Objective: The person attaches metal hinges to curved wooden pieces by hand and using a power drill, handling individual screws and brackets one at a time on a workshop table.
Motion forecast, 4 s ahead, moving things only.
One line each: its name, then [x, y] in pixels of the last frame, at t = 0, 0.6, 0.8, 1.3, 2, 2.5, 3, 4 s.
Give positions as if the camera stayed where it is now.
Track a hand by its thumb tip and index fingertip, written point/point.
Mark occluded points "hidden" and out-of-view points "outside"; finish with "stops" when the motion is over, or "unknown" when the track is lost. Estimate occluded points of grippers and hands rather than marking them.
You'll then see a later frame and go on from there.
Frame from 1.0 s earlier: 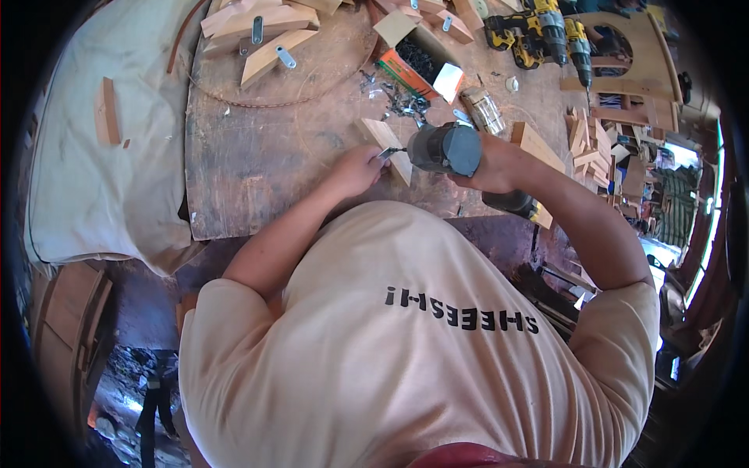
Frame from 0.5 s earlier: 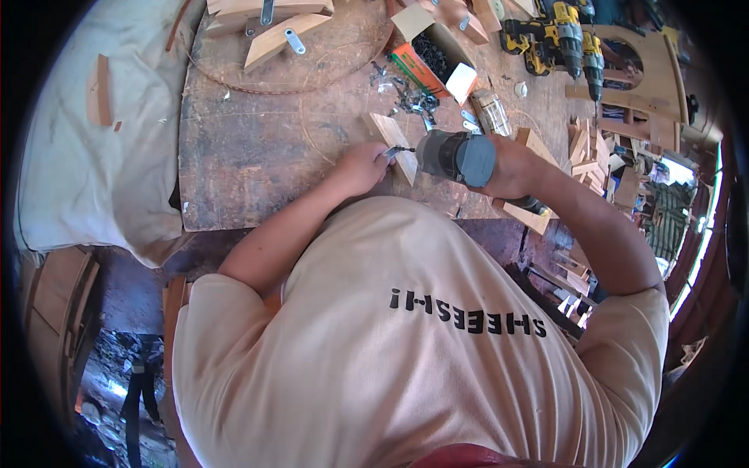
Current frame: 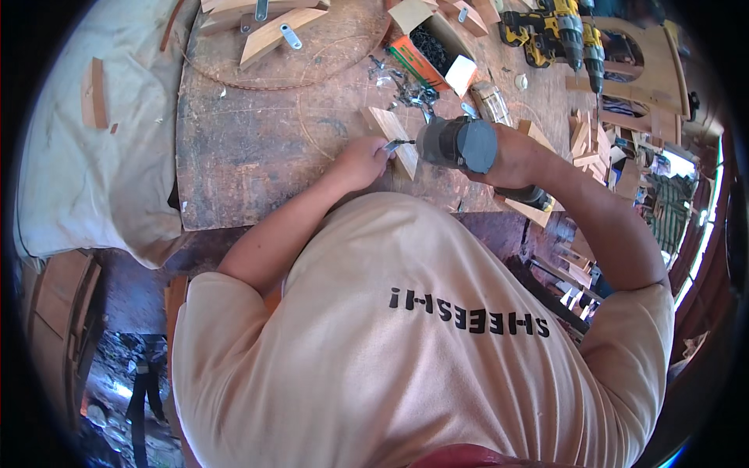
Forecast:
gray cordless drill: [465, 149] [461, 149] [464, 150] [460, 148] [520, 178] [508, 203] stops
angle-cut wooden block: [394, 140] [394, 140] [394, 140] [393, 140] [369, 72] outside outside outside
small flat metal bracket: [391, 146] [390, 144] [389, 144] [387, 145] [355, 79] outside hidden hidden
left hand: [383, 148]/[386, 156] [382, 146]/[386, 153] [381, 147]/[385, 154] [380, 147]/[382, 155] [353, 90]/[361, 95] outside [363, 12]/[366, 4] [423, 37]/[423, 38]
right hand: [469, 174]/[463, 148] [465, 171]/[458, 150] [467, 173]/[460, 151] [465, 167]/[466, 144] [491, 179]/[498, 163] [473, 190]/[483, 182] [467, 202]/[482, 184] [473, 133]/[473, 120]

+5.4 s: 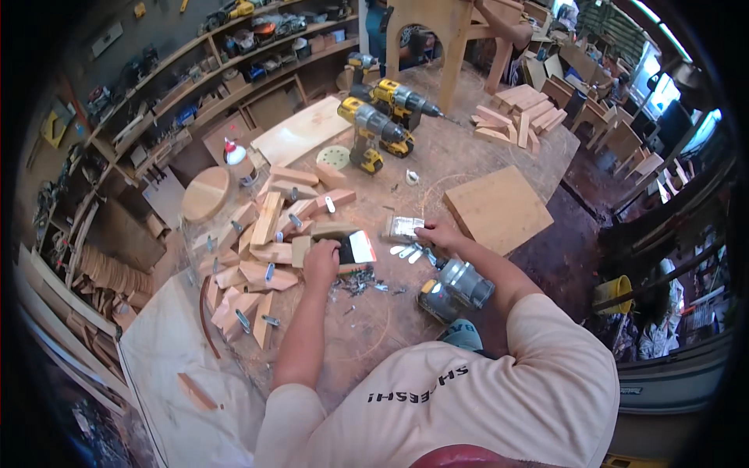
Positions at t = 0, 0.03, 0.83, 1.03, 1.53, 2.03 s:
left hand: [334, 248]/[337, 243] [335, 247]/[337, 242] [329, 246]/[331, 241] [332, 242]/[333, 236] [332, 244]/[332, 239] [316, 263]/[315, 255]
right hand: [416, 228]/[420, 230] [417, 229]/[419, 230] [421, 250]/[417, 238] [424, 250]/[420, 237] [437, 250]/[432, 238] [482, 137]/[482, 134]

